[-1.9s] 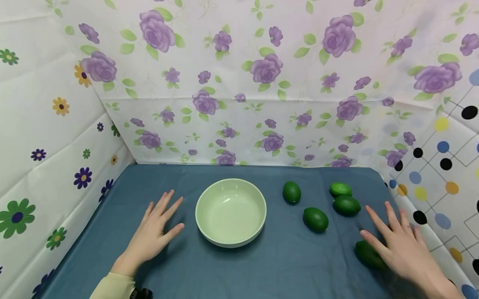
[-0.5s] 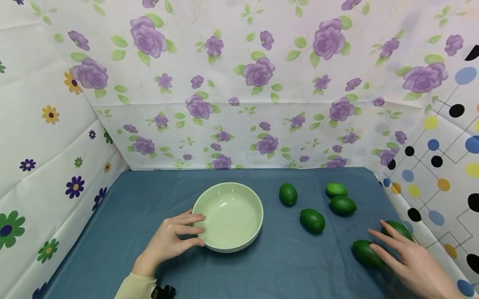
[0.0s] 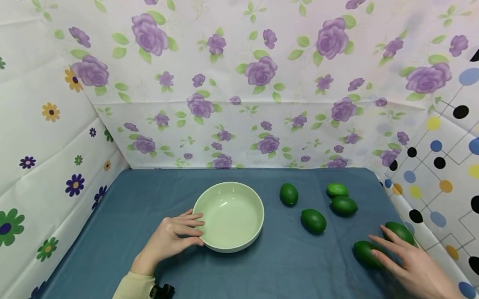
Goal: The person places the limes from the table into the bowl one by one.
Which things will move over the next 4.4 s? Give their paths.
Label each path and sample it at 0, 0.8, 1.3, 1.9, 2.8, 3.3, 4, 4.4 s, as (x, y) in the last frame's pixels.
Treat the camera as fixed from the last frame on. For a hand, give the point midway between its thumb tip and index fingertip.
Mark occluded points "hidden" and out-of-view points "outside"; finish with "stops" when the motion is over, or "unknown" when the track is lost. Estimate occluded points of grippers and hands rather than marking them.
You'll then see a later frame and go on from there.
dark green lime: (370, 254) (370, 254) (370, 254) (371, 254) (371, 255) (372, 255) (363, 246) (338, 230)
right hand: (361, 241) (356, 251) (361, 253) (361, 255) (362, 254) (362, 254) (353, 240) (330, 225)

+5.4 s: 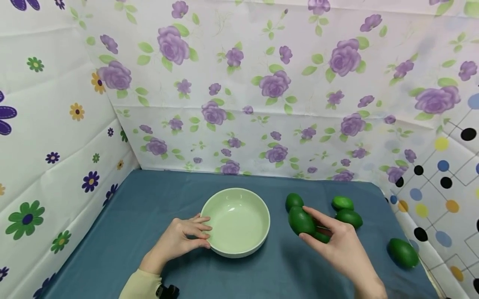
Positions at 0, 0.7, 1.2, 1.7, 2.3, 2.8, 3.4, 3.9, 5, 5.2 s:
dark green lime: (302, 222) (292, 225) (276, 225) (261, 220) (252, 218) (247, 215) (247, 212) stops
right hand: (295, 218) (286, 223) (269, 222) (253, 217) (244, 215) (240, 213) (240, 211) (241, 211) (249, 213) (254, 214)

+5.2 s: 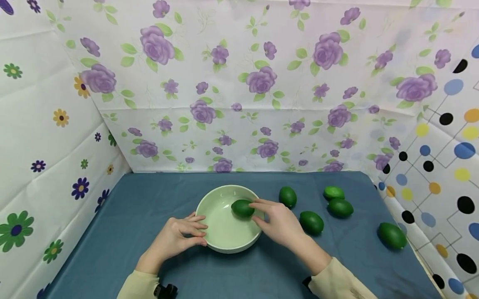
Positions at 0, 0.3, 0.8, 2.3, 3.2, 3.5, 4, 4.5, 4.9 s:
right hand: (247, 210) (256, 214) (277, 220) (343, 223) (361, 219) (368, 216) (374, 215) (372, 220) (377, 224)

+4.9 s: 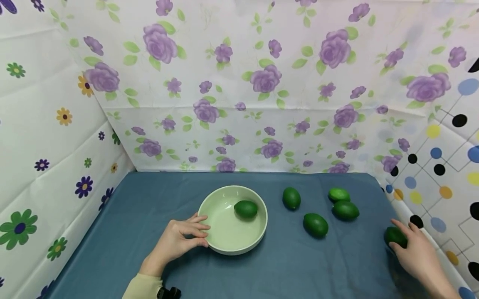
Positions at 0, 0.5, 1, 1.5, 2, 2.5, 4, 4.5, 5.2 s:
dark green lime: (397, 238) (397, 239) (398, 240) (399, 241) (399, 241) (399, 241) (354, 220) (329, 219) (304, 221)
right hand: (384, 228) (385, 230) (387, 234) (388, 235) (389, 235) (387, 235) (343, 210) (319, 211) (295, 214)

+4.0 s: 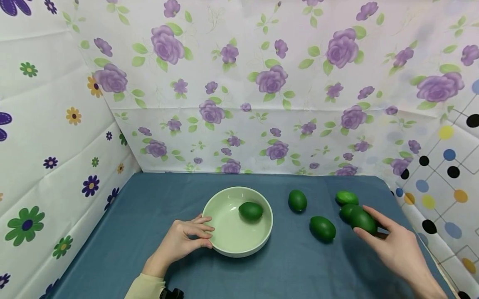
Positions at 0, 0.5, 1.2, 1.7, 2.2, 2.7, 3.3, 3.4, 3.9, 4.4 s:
dark green lime: (364, 223) (338, 221) (311, 223) (295, 224) (281, 223) (272, 222) (260, 221) (257, 222) (252, 226) (253, 227)
right hand: (352, 213) (327, 214) (301, 216) (285, 219) (272, 218) (262, 217) (250, 217) (247, 219) (243, 225) (248, 229)

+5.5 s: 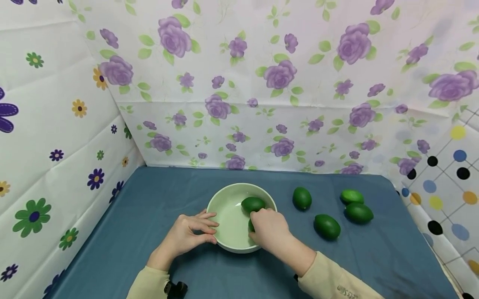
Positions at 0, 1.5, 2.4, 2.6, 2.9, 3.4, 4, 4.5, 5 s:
right hand: (251, 229) (252, 222) (275, 213) (285, 211) (301, 210) (316, 215) stops

